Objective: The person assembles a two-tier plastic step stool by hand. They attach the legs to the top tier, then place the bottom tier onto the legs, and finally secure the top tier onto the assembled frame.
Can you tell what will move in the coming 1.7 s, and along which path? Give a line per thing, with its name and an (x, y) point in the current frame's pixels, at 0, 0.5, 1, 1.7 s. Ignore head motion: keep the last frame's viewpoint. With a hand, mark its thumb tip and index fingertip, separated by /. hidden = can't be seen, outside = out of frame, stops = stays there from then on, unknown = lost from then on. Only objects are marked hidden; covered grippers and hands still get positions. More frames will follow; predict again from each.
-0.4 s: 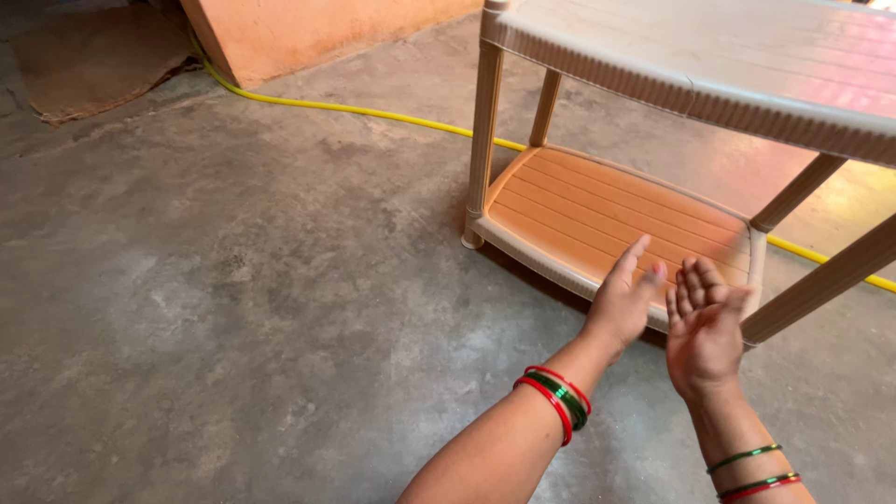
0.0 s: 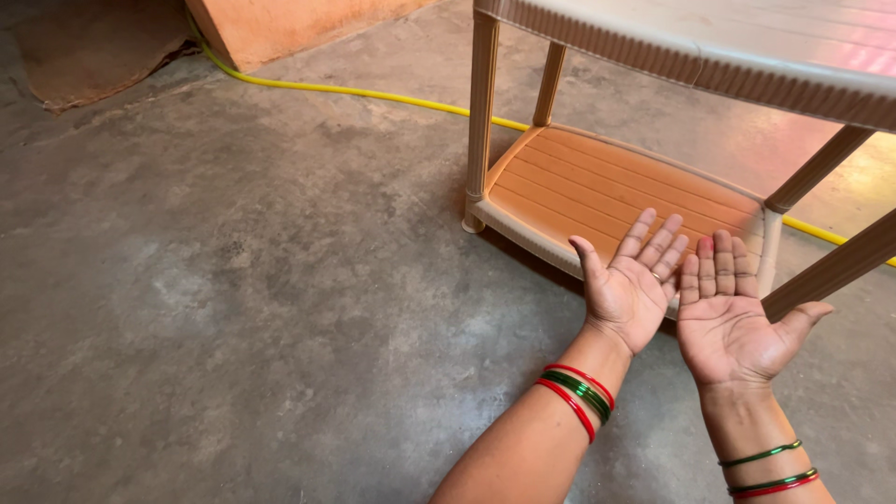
left hand: (568, 233)/(654, 208) (683, 272)/(649, 221) (612, 316)/(584, 256) (605, 259)/(577, 187)
right hand: (842, 306)/(729, 238) (719, 287)/(729, 256) (617, 323)/(672, 273) (608, 269)/(678, 199)

